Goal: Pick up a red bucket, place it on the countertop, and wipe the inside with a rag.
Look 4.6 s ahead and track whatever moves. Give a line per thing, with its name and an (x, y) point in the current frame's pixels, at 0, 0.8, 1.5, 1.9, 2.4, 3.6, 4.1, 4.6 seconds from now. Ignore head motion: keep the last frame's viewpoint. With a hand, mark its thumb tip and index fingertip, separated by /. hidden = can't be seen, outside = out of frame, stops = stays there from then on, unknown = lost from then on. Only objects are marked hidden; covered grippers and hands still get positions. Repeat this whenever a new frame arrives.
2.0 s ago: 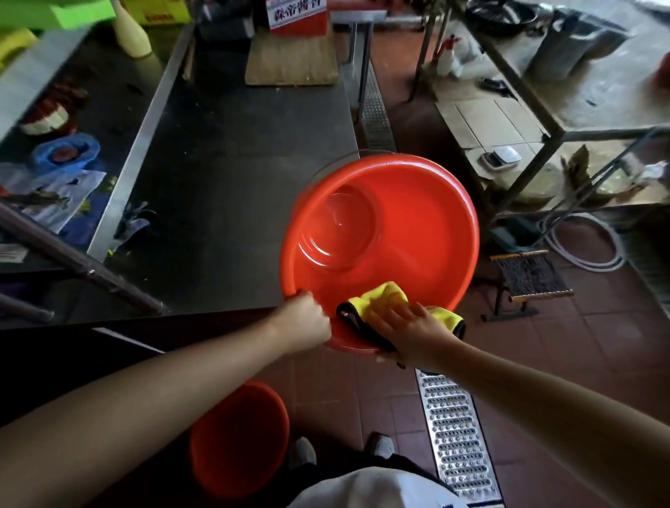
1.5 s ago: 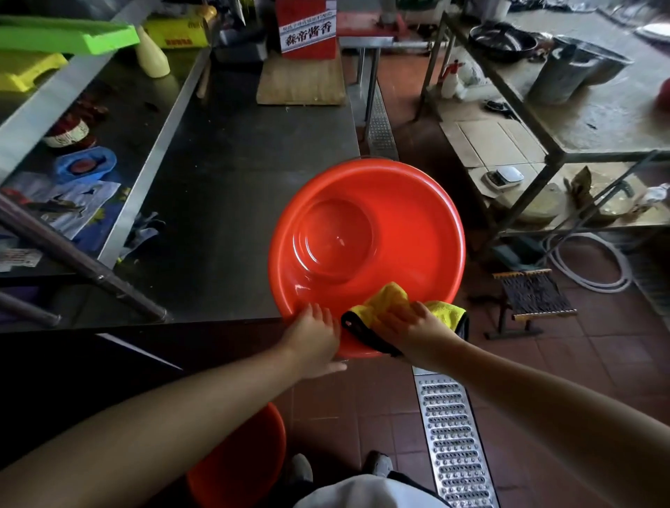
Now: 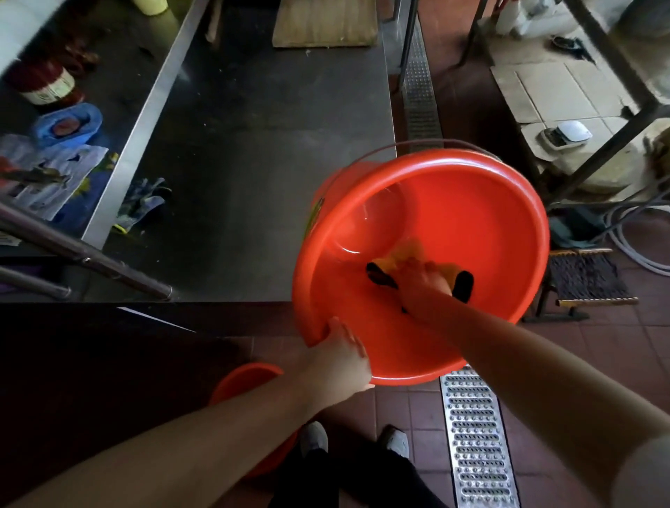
red plastic bucket with wire handle: (411, 260) (404, 257) (401, 250) (388, 237) (386, 251) (397, 260) (398, 259) (388, 259)
yellow rag with black trim: (415, 271) (410, 316) (438, 322) (416, 316) (425, 300) (391, 280) (392, 291) (399, 337)
left hand: (340, 356)/(340, 337) (353, 363)/(342, 341) (331, 354)/(313, 331) (343, 355)/(332, 303) (357, 383)/(317, 349) (318, 370)/(315, 341) (338, 367)/(326, 341) (323, 353)/(311, 349)
right hand: (400, 284)/(393, 265) (378, 329)/(378, 303) (438, 386)/(428, 337) (406, 357)/(399, 325) (404, 318)/(391, 289) (370, 290)/(359, 264) (365, 309)/(365, 286) (369, 373)/(370, 331)

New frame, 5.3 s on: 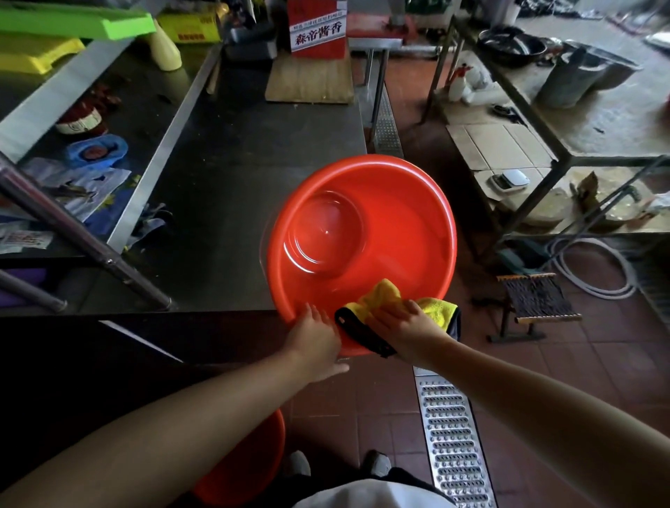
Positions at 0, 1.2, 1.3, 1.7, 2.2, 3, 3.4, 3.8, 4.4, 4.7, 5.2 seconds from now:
red plastic bucket with wire handle: (360, 252) (370, 255) (372, 252) (373, 241) (375, 243) (385, 251) (395, 247) (382, 258) (358, 251) (361, 241) (361, 246)
yellow rag with black trim: (393, 314) (368, 300) (388, 280) (379, 266) (360, 282) (379, 301) (363, 280) (377, 314) (392, 310) (388, 305) (388, 302)
left hand: (347, 360)/(326, 310) (340, 337)/(329, 325) (345, 345)/(329, 332) (346, 347)/(315, 329) (320, 332)/(309, 333) (342, 351)/(324, 336) (332, 339)/(321, 337) (334, 350)/(322, 340) (294, 336)/(283, 310) (342, 353)/(326, 306) (340, 357)/(313, 339)
right hand: (395, 345)/(380, 322) (355, 310)/(349, 289) (376, 291)/(368, 275) (368, 278)/(366, 272) (347, 288)/(341, 278) (356, 310)/(357, 289) (344, 288)/(343, 278) (355, 327)/(352, 307) (407, 365)/(385, 323) (388, 337)/(376, 309) (374, 317)/(360, 294)

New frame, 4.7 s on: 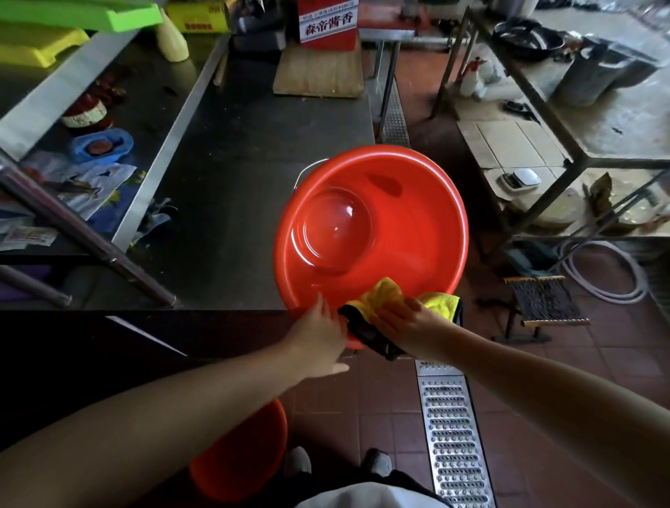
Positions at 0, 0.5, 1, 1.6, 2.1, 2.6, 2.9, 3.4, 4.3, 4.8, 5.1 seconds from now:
red plastic bucket with wire handle: (370, 245) (370, 250) (372, 259) (383, 270) (383, 269) (381, 271) (380, 265) (382, 260) (363, 263) (369, 255) (363, 251)
yellow rag with black trim: (396, 311) (396, 308) (384, 300) (365, 287) (377, 318) (388, 341) (373, 309) (361, 298) (398, 325) (387, 319) (371, 307)
left hand: (348, 360)/(333, 311) (346, 364)/(318, 345) (341, 355)/(318, 352) (311, 359)/(309, 336) (331, 366)/(320, 348) (338, 366)/(325, 338) (327, 365)/(312, 351) (332, 354)/(317, 352) (312, 360)/(303, 317) (346, 368)/(316, 347) (351, 371)/(320, 353)
right hand: (395, 344)/(384, 315) (381, 323)/(368, 299) (366, 311)/(358, 287) (352, 296)/(348, 277) (357, 336)/(351, 308) (364, 357)/(359, 323) (354, 320)/(349, 296) (338, 307)/(337, 290) (408, 368)/(386, 330) (360, 335)/(353, 311) (348, 322)/(350, 307)

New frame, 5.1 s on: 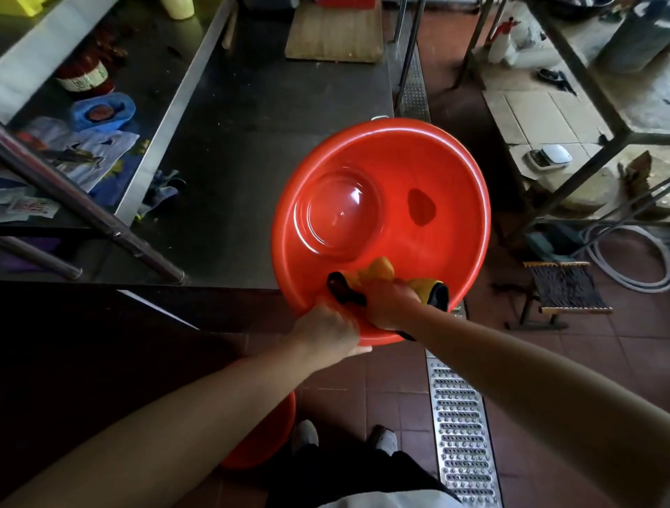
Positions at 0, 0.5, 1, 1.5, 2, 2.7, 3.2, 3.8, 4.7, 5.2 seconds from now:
red plastic bucket with wire handle: (378, 230) (397, 241) (397, 238) (397, 245) (404, 234) (397, 242) (382, 237) (393, 232) (397, 233) (398, 237)
yellow rag with black trim: (384, 289) (401, 267) (376, 272) (409, 319) (378, 264) (400, 315) (412, 304) (407, 298) (400, 261) (378, 267)
left hand: (361, 355)/(329, 336) (357, 345)/(340, 318) (333, 339)/(308, 331) (325, 346)/(316, 322) (331, 328)/(324, 315) (344, 336)/(332, 310) (326, 334)/(320, 287) (361, 342)/(330, 311) (338, 344)/(326, 309) (336, 324)/(319, 305)
right hand: (359, 304)/(362, 289) (389, 277)/(380, 256) (358, 281)/(352, 260) (380, 333)/(378, 297) (361, 271)/(359, 261) (373, 354)/(374, 303) (425, 357)/(405, 312) (377, 313)/(372, 282) (384, 278)/(376, 256) (361, 277)/(357, 259)

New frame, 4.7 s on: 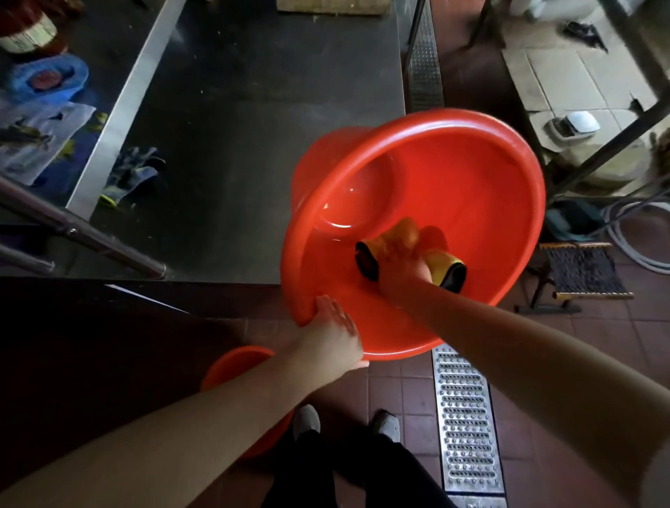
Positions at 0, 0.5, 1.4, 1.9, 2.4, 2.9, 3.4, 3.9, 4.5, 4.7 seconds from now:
red plastic bucket with wire handle: (404, 228) (406, 233) (414, 223) (406, 232) (389, 226) (396, 227) (398, 234) (406, 235) (397, 239) (394, 235)
yellow rag with black trim: (406, 256) (381, 261) (385, 257) (401, 315) (413, 308) (407, 306) (387, 286) (381, 261) (399, 320) (407, 328)
left hand: (335, 357)/(320, 317) (332, 336)/(313, 312) (325, 336)/(318, 318) (340, 356)/(321, 321) (311, 338)/(296, 299) (350, 347)/(319, 314) (329, 341)/(313, 317) (336, 351)/(322, 318) (345, 347)/(332, 304) (340, 350)/(324, 314)
right hand: (388, 276)/(379, 250) (362, 272)/(358, 251) (365, 266)/(366, 245) (360, 344)/(366, 303) (423, 363)/(395, 309) (374, 334)/(371, 291) (371, 301)/(357, 266) (367, 272)/(356, 241) (370, 343)/(366, 301) (387, 349)/(370, 304)

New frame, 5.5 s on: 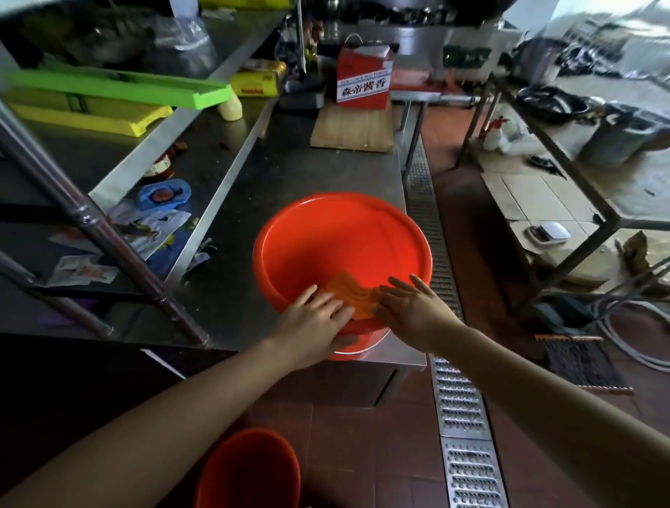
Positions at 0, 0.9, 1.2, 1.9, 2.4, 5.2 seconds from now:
red plastic bucket with wire handle: (342, 268) (340, 263) (348, 260) (339, 247) (339, 252) (337, 258)
yellow rag with black trim: (351, 296) (344, 293) (350, 293) (349, 298) (339, 305) (327, 329)
left hand: (355, 335)/(351, 304) (308, 259)/(309, 235) (304, 244)/(301, 223) (287, 237)/(290, 218) (284, 241)/(287, 227) (286, 236)/(287, 222)
right hand: (376, 305)/(370, 291) (356, 257)/(359, 252) (343, 267)/(339, 257) (328, 304)/(329, 280) (315, 314)/(311, 298) (314, 329)/(309, 329)

